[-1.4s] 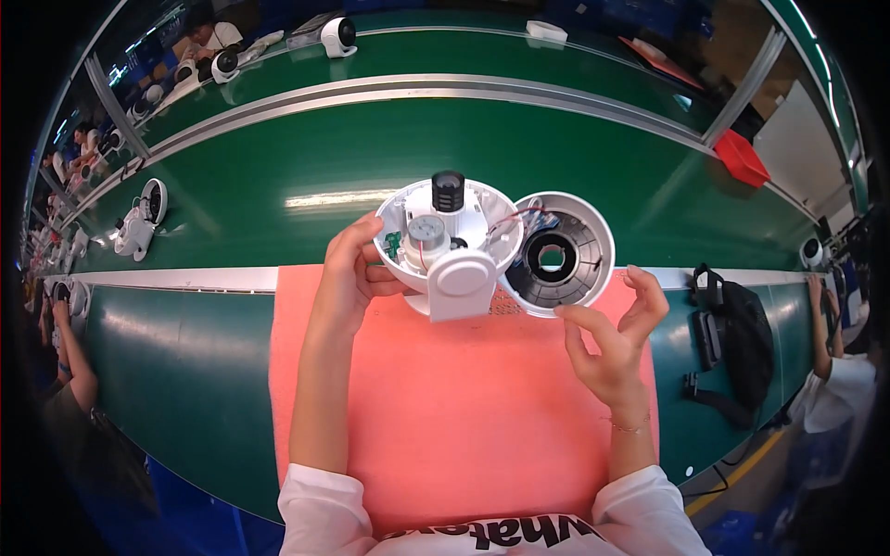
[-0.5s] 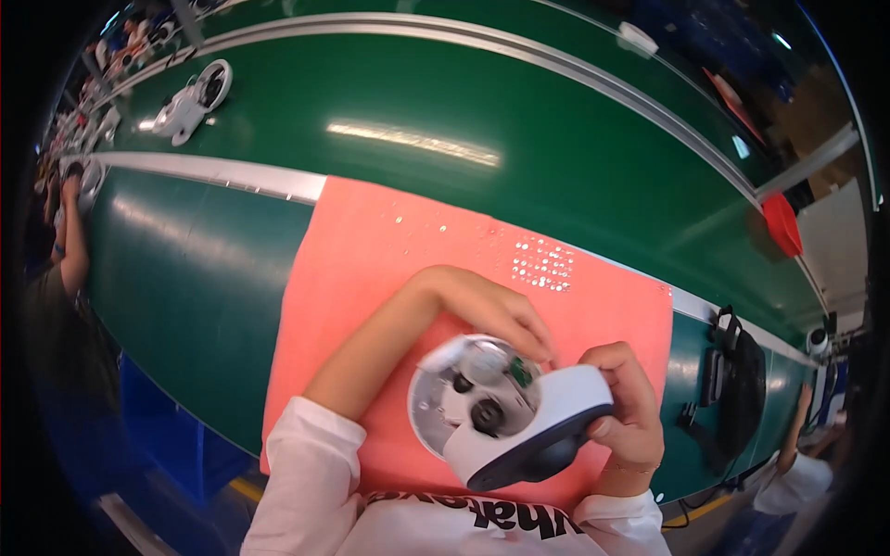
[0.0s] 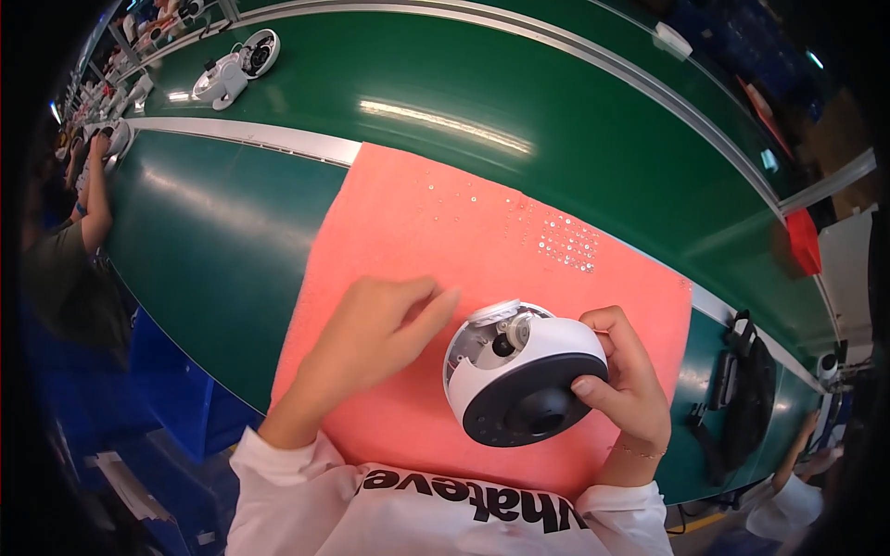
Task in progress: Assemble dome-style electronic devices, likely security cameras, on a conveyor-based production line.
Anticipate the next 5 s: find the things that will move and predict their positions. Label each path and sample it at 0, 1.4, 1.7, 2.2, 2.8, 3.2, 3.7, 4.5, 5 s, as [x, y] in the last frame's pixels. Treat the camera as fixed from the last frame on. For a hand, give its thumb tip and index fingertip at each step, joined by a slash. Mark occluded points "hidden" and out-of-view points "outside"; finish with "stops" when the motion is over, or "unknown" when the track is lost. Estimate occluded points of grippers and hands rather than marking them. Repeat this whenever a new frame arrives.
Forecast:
white dome camera with black face: [526, 378] [515, 375] [512, 378] [512, 381] [520, 385] [572, 359] [739, 305] [673, 162] [685, 181]
left hand: [452, 305]/[440, 307] [471, 386]/[416, 373] [467, 384]/[415, 372] [474, 384]/[418, 367] [492, 403]/[486, 334] [522, 399]/[516, 273] [541, 197]/[554, 177] [553, 92]/[566, 117] [479, 88]/[454, 96]
right hand: [565, 390]/[573, 333] [561, 338]/[575, 345] [525, 416]/[537, 369] [524, 425]/[510, 377] [546, 370]/[545, 316] [555, 375]/[586, 289] [595, 312]/[678, 244] [527, 296]/[557, 244] [526, 307]/[525, 285]

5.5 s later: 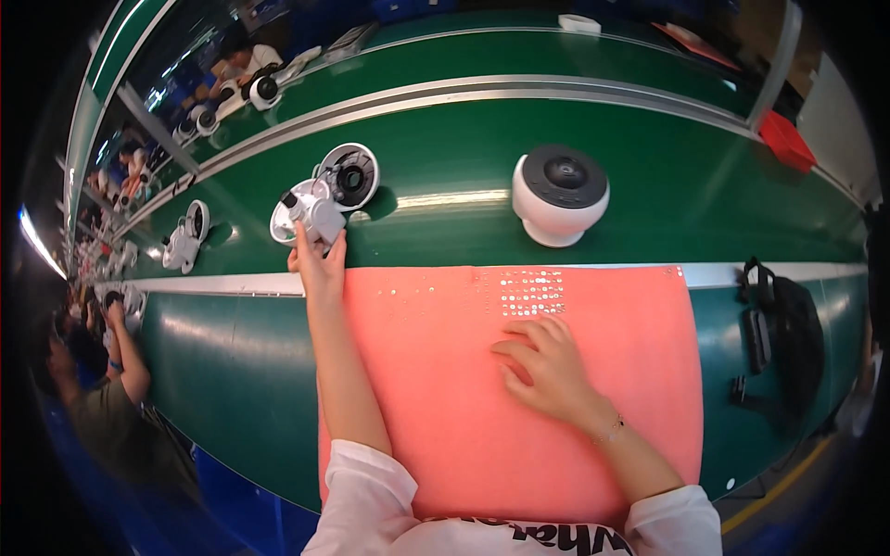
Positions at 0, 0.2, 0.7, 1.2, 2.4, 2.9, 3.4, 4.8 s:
white dome camera with black face: [324, 200] [324, 199] [367, 186] [473, 196] [437, 468] [429, 451] [415, 446] [275, 390]
left hand: [299, 222]/[300, 235] [292, 222]/[292, 233] [302, 207]/[298, 210] [351, 195]/[369, 186] [356, 406]/[365, 417] [409, 491]/[373, 461] [398, 464]/[358, 451] [326, 433]/[316, 347]
right hand: [509, 369]/[504, 352] [502, 370]/[496, 353] [508, 362]/[500, 322] [571, 340]/[528, 291] [504, 519]/[478, 454] [447, 466]/[459, 411] [435, 410]/[476, 394] [325, 404]/[341, 330]

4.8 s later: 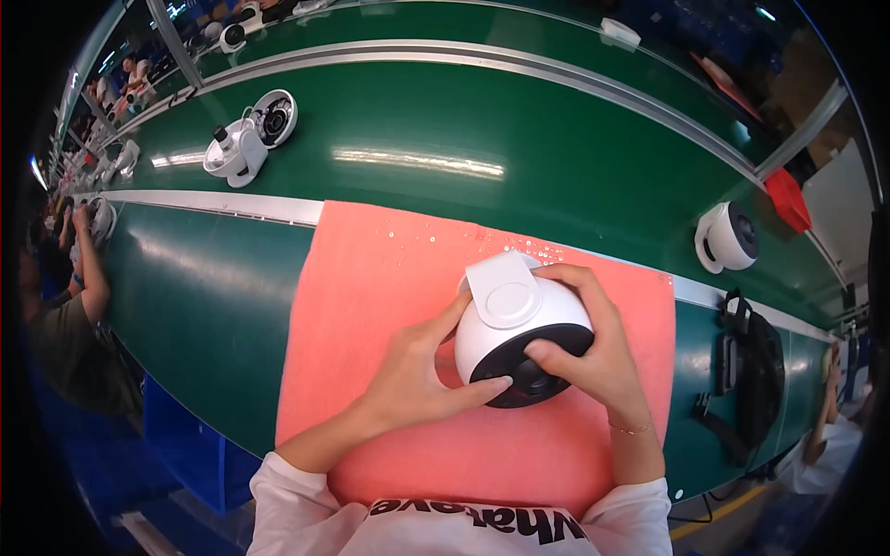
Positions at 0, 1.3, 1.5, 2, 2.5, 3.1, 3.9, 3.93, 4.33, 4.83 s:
white dome camera with black face: [523, 334] [547, 116] [538, 124] [492, 125] stops
white dome camera with black face: [250, 139] [250, 139] [250, 139] [278, 127] [312, 116] [337, 152] [338, 361] [344, 356] [347, 349] [336, 344]
left hand: [502, 384]/[482, 292] [465, 107]/[472, 127] [475, 124]/[458, 135] [244, 151]/[255, 158] [255, 119]/[281, 130] [306, 110]/[341, 130] [360, 260]/[364, 275] [337, 259]/[344, 271] [335, 400]/[310, 372] [327, 391]/[308, 370]
right hand: [525, 351]/[540, 277] [462, 298]/[472, 249] [461, 299]/[464, 260] [457, 300]/[456, 261] [459, 291]/[457, 233] [503, 303]/[437, 263] [405, 409]/[399, 344] [406, 403]/[407, 340] [386, 358]/[422, 335] [359, 331]/[408, 293]

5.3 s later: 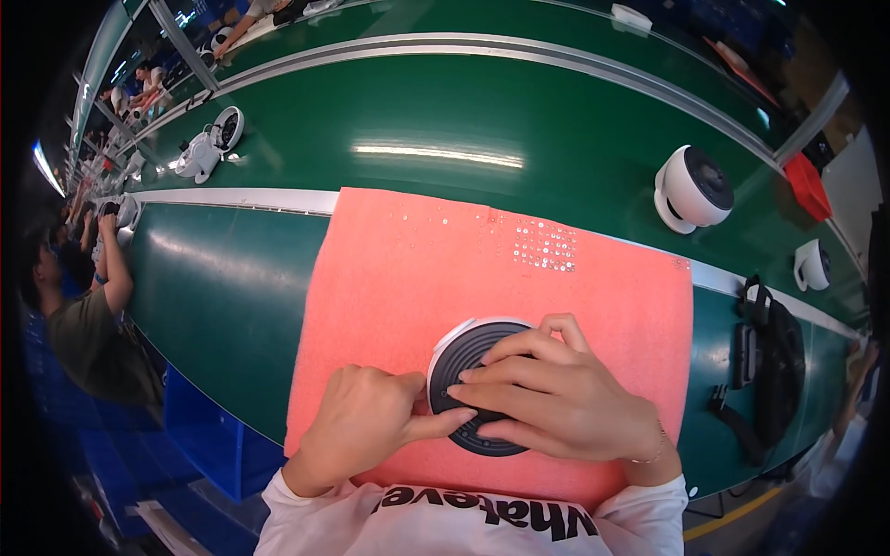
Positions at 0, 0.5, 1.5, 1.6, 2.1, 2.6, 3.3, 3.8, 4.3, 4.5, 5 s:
white dome camera with black face: [494, 385] [491, 381] [616, 261] [639, 249] [606, 173] [720, 192] stops
left hand: [455, 417]/[413, 404] [456, 409]/[404, 402] [424, 289]/[453, 205] [433, 223]/[472, 185] [507, 139]/[529, 155] [541, 209]/[523, 191] [554, 279]/[569, 269] [552, 278]/[568, 269] unknown
right hand: [509, 425]/[467, 402] [496, 369]/[511, 296] [519, 352]/[609, 205] [531, 327]/[632, 206] [533, 291]/[595, 216] [524, 313]/[525, 283] [522, 320]/[528, 296] stops

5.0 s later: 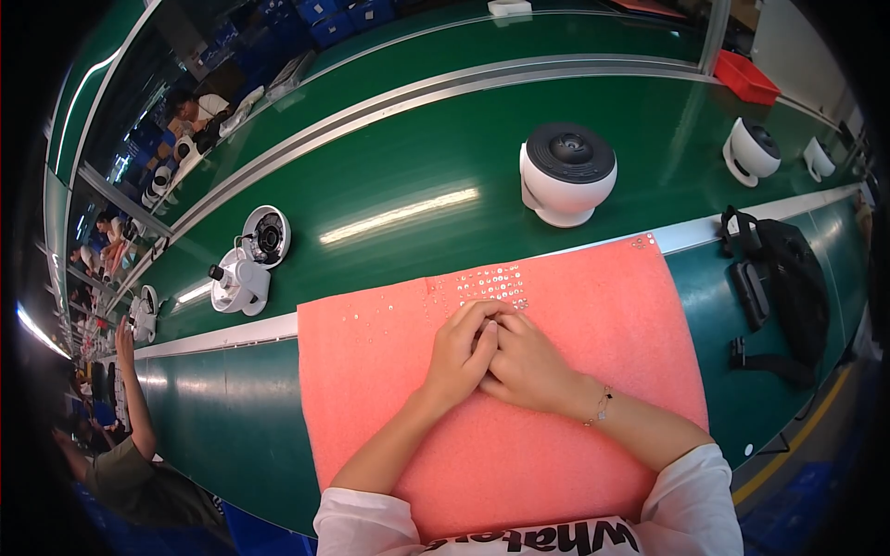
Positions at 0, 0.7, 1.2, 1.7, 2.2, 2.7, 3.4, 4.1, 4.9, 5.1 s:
white dome camera with black face: [249, 261] [249, 261] [265, 255] [278, 249] [321, 293] [271, 475] [248, 484] [263, 475] [274, 474] [288, 474]
right hand: [480, 373]/[478, 349] [482, 373]/[480, 348] [478, 369]/[465, 353] [478, 366]/[464, 348] [527, 305]/[504, 299] [450, 448]/[438, 367] [432, 473]/[442, 436] [381, 456]/[390, 422] [378, 518]/[321, 477] [387, 511]/[325, 484]

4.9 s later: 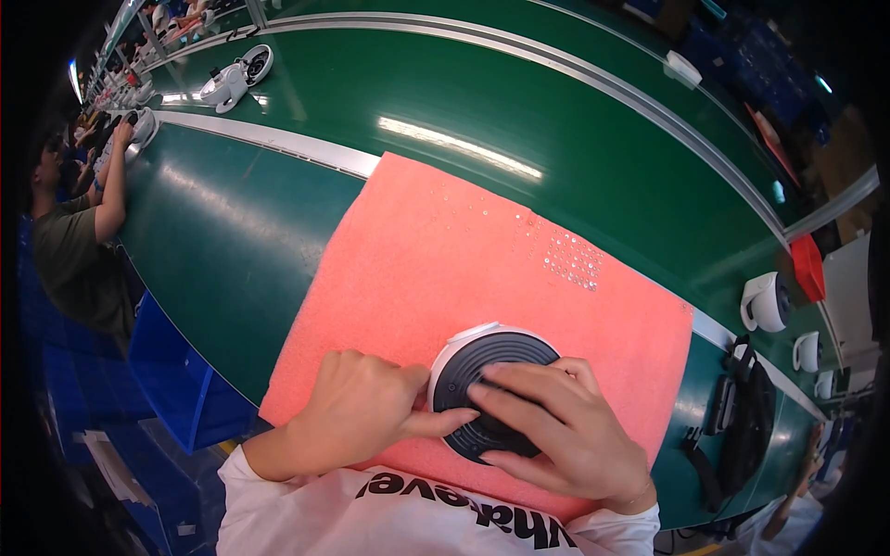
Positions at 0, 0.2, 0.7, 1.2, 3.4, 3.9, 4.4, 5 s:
white dome camera with black face: [496, 393] [492, 393] [502, 357] [568, 304] [733, 241] stops
left hand: [463, 418]/[406, 396] [457, 415]/[402, 396] [479, 409]/[468, 309] [526, 341]/[525, 234] [567, 274]/[576, 270] [569, 273]/[577, 269] unknown
right hand: [504, 451]/[480, 396] [498, 442]/[469, 402] [526, 364]/[539, 304] [568, 309]/[593, 252] [540, 296]/[547, 284] stops

